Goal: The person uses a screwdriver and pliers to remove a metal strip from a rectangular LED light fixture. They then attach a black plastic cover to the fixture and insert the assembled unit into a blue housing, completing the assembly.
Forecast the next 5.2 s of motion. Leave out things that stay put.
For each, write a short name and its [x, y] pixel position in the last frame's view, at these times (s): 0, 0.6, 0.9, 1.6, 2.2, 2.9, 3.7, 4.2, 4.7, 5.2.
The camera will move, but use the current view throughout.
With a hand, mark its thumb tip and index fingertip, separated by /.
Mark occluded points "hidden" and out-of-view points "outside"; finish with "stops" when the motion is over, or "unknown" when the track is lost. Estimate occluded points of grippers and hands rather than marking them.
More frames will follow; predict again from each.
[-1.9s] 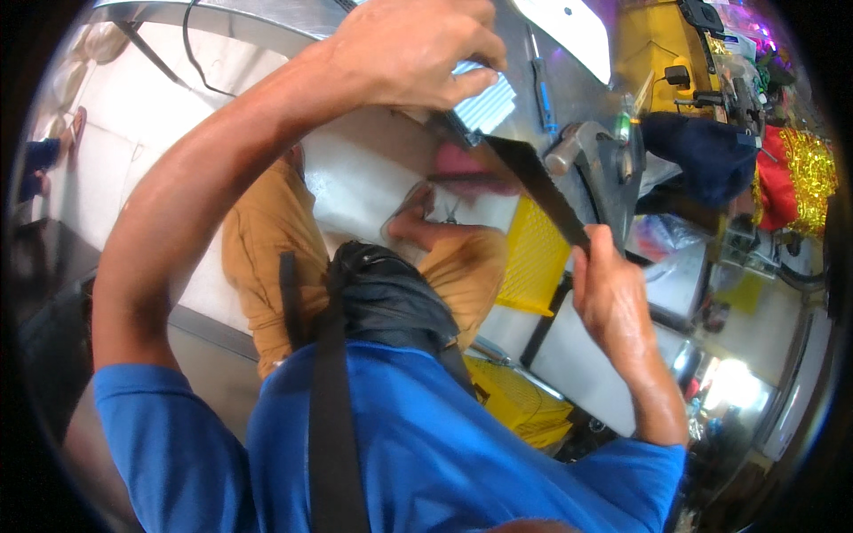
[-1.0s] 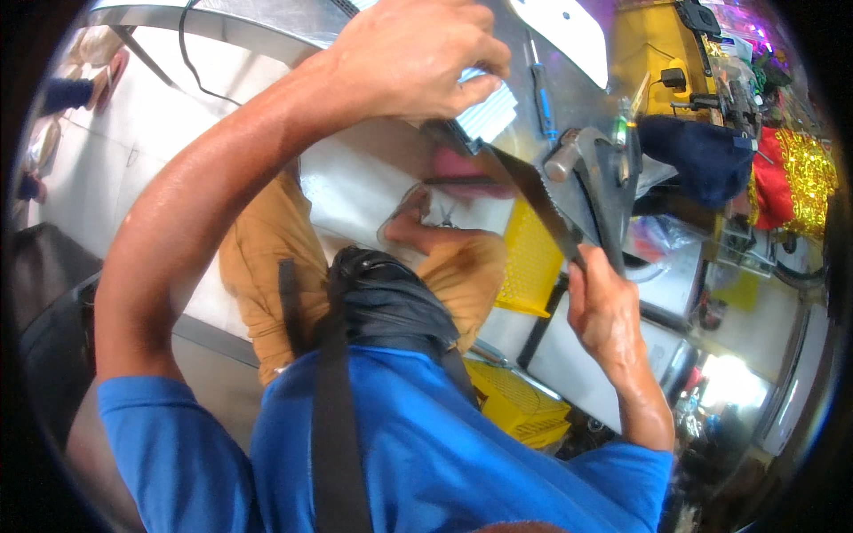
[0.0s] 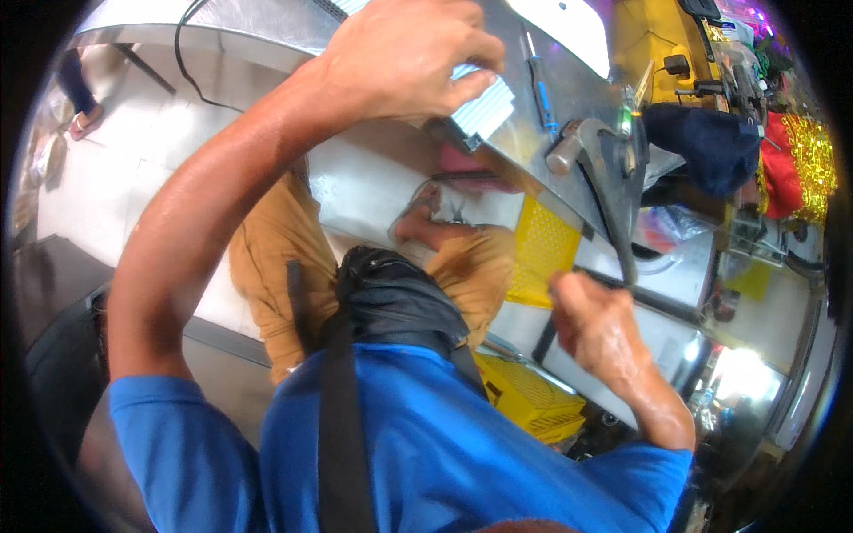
black cleaver with serrated back: [543, 205] [536, 204] [548, 207] [540, 204] [555, 208] [542, 197] [523, 238] [554, 207] [519, 203] [518, 202]
ribbed rectangular metal LED light fixture: [426, 44] [411, 30] [411, 32] [407, 30] [410, 32] [401, 25] [412, 34] [371, 21] stops
left hand: [490, 76]/[485, 62] [485, 78]/[482, 62] [485, 78]/[480, 62] [482, 76]/[483, 62] [488, 80]/[482, 62] [476, 76]/[481, 62] [482, 79]/[488, 62] [465, 134]/[463, 69] [435, 166]/[449, 80] [436, 169]/[448, 80]
right hand: [557, 304]/[559, 289] [567, 261]/[571, 242] [568, 261]/[573, 251] [570, 260]/[578, 247] [577, 245]/[569, 233] [572, 247]/[583, 243] [560, 262]/[552, 258] [570, 266]/[574, 239] [559, 259]/[562, 237] [561, 258]/[565, 241]

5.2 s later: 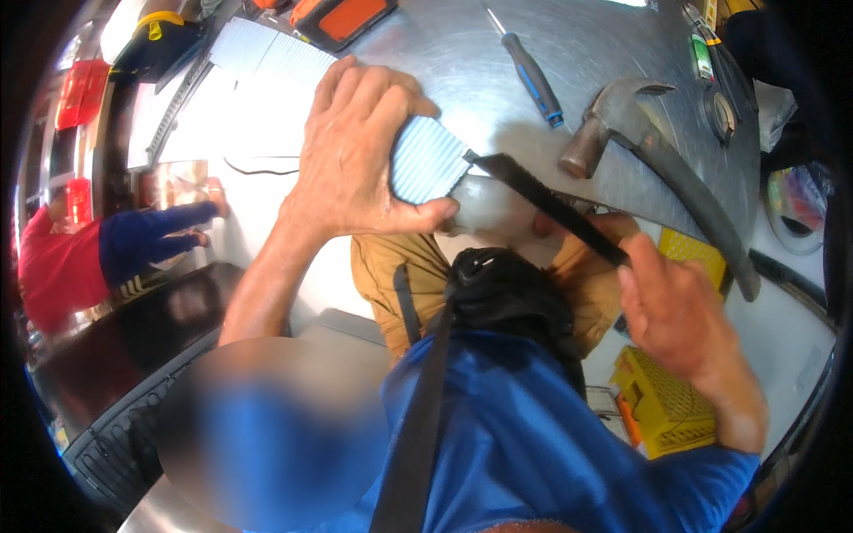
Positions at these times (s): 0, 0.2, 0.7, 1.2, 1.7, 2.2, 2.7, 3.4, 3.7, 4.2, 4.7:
black cleaver with serrated back: [562, 213] [564, 214] [573, 201] [557, 222] [579, 213] [550, 222] [541, 181] [525, 122] [498, 113] [506, 118] [562, 216]
left hand: [447, 203]/[427, 112] [444, 199]/[428, 113] [441, 188]/[423, 110] [450, 183]/[428, 108] [439, 200]/[419, 117] [441, 234]/[441, 129] [581, 317]/[579, 222] [646, 220]/[585, 194] [642, 174]/[585, 176] [634, 205]/[581, 196] [609, 207]/[563, 190]
right hand: [625, 277]/[626, 255] [625, 276]/[631, 258] [651, 281]/[648, 240] [624, 310]/[621, 266] [623, 298]/[618, 254] [608, 291]/[603, 261] [614, 312]/[621, 299] [628, 281]/[645, 259] [643, 283]/[653, 226] [626, 293]/[632, 242] [624, 305]/[623, 267]

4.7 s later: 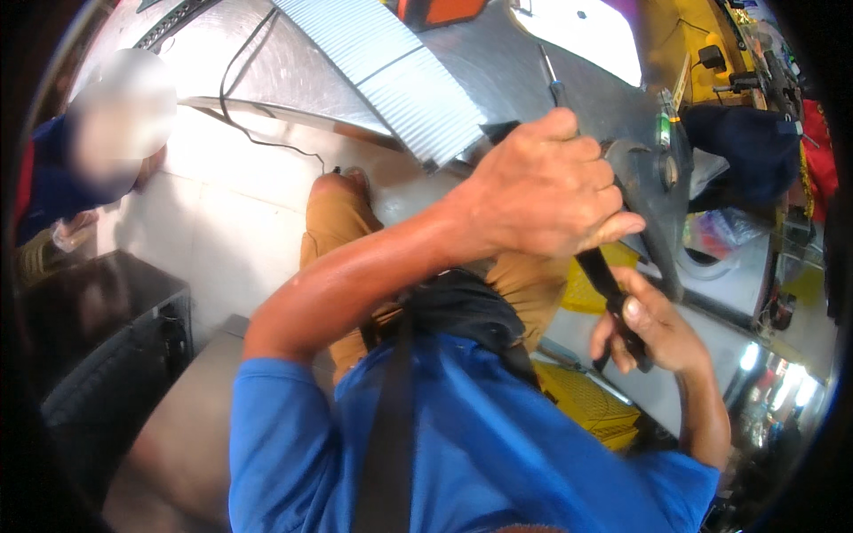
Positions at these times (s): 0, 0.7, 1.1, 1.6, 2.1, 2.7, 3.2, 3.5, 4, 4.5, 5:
black cleaver with serrated back: [570, 229] [535, 232] [512, 239] [493, 237] [545, 238] [570, 220] [523, 225] [517, 231] [519, 226] [544, 229] [527, 209]
ribbed rectangular metal LED light fixture: [386, 61] [356, 45] [361, 41] [355, 45] [367, 46] [376, 54] [372, 48] [379, 49] [395, 41] [362, 50] [362, 25]
left hand: [614, 225]/[585, 209] [442, 82]/[443, 81] [445, 87]/[452, 80] [440, 99]/[451, 86] [464, 131]/[452, 117] [467, 80]/[443, 97] [432, 105]/[443, 107] [454, 115]/[467, 120] [479, 114]/[484, 111] [479, 130]/[464, 122] [460, 152]/[469, 113]
right hand: [624, 292]/[599, 273] [568, 319]/[581, 318] [535, 328]/[525, 343] [510, 322]/[525, 321] [551, 316]/[534, 329] [563, 309]/[543, 283] [568, 296]/[579, 287] [572, 301]/[585, 292] [582, 304]/[592, 289] [611, 326]/[609, 274] [586, 306]/[589, 278]

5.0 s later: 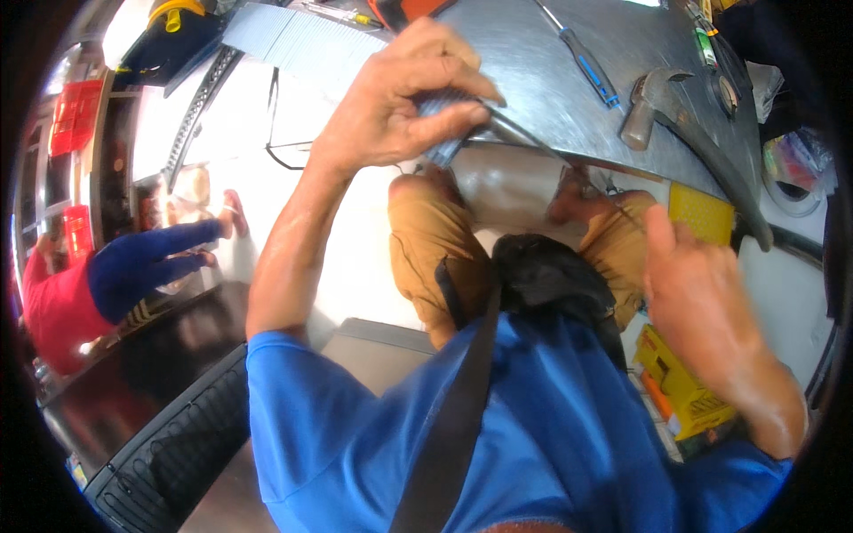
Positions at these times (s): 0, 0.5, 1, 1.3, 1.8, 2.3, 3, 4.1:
black cleaver with serrated back: [580, 173] [569, 184] [585, 154] [627, 112] [568, 184] [528, 192] [536, 187] [530, 192]
ribbed rectangular metal LED light fixture: [341, 63] [342, 63] [354, 61] [354, 65] [347, 82] stops
left hand: [482, 138]/[480, 97] [482, 184]/[439, 79] [478, 184]/[444, 85] [441, 109]/[436, 92] [412, 112]/[419, 118] [408, 119]/[416, 123] [406, 118]/[415, 117] [401, 109]/[417, 113]
right hand: [659, 269]/[657, 236] [628, 262]/[619, 201] [619, 223]/[618, 187] [613, 166]/[634, 99] [580, 217]/[561, 115] [552, 227]/[518, 131] [559, 224]/[527, 122] [548, 220]/[521, 110]

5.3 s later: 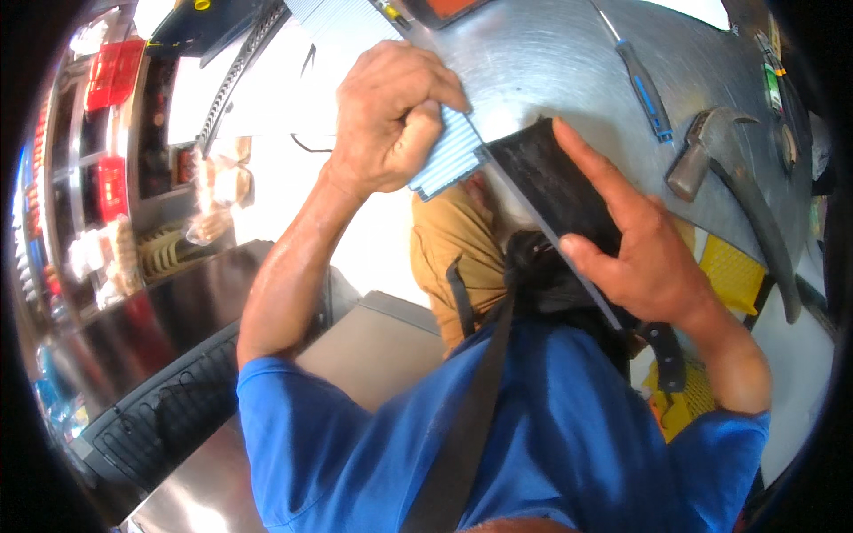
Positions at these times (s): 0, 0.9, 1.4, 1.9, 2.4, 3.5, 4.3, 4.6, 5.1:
black cleaver with serrated back: [576, 213] [572, 213] [569, 206] [578, 216] [562, 217] [570, 199] [582, 194] [562, 190] [567, 184]
ribbed rectangular metal LED light fixture: [371, 69] [372, 69] [369, 63] [370, 62] [370, 64] [376, 60] [378, 49] stops
left hand: [422, 105]/[449, 106] [415, 102]/[443, 104] [414, 104]/[448, 102] [412, 106]/[448, 103] [418, 98]/[449, 103] [431, 91]/[462, 90] [484, 99]/[497, 90] [483, 104]/[496, 96] [510, 111]/[506, 90]
right hand: [576, 243]/[561, 125] [571, 235]/[547, 113] [575, 245]/[547, 126] [563, 234]/[556, 124] [562, 247]/[554, 125] [603, 246]/[550, 132] [608, 238]/[570, 124] [601, 242]/[550, 128] [609, 211]/[531, 85]

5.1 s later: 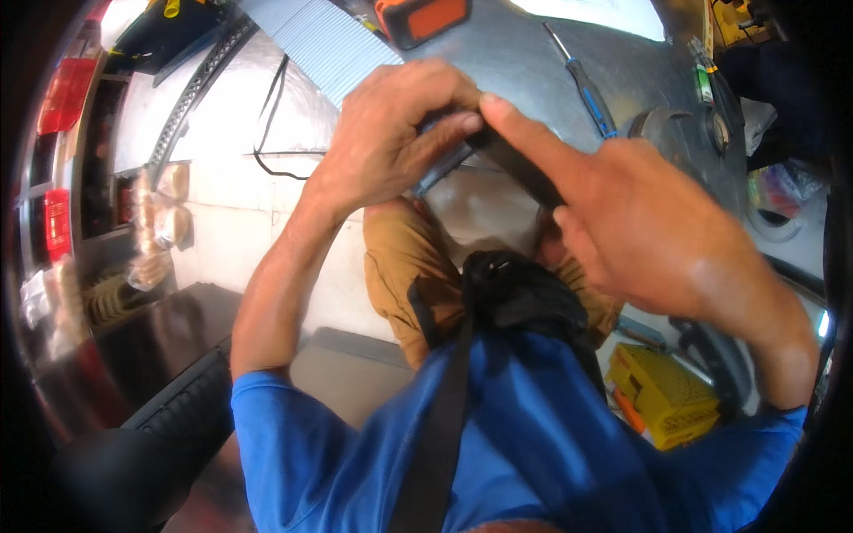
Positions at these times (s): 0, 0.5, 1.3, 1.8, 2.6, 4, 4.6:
black cleaver with serrated back: [536, 184] [526, 200] [543, 201] [527, 199] [553, 213] [609, 23] [609, 23]
ribbed rectangular metal LED light fixture: [350, 69] [354, 68] [352, 68] [350, 66] [353, 68] hidden [302, 254]
left hand: [475, 125]/[472, 106] [461, 111]/[462, 100] [422, 103]/[451, 91] [425, 101]/[455, 94] [432, 94]/[458, 79] unknown
right hand: [573, 204]/[502, 98] [564, 245]/[510, 138] [565, 240]/[526, 141] [560, 236]/[513, 144] [560, 219]/[552, 115] unknown

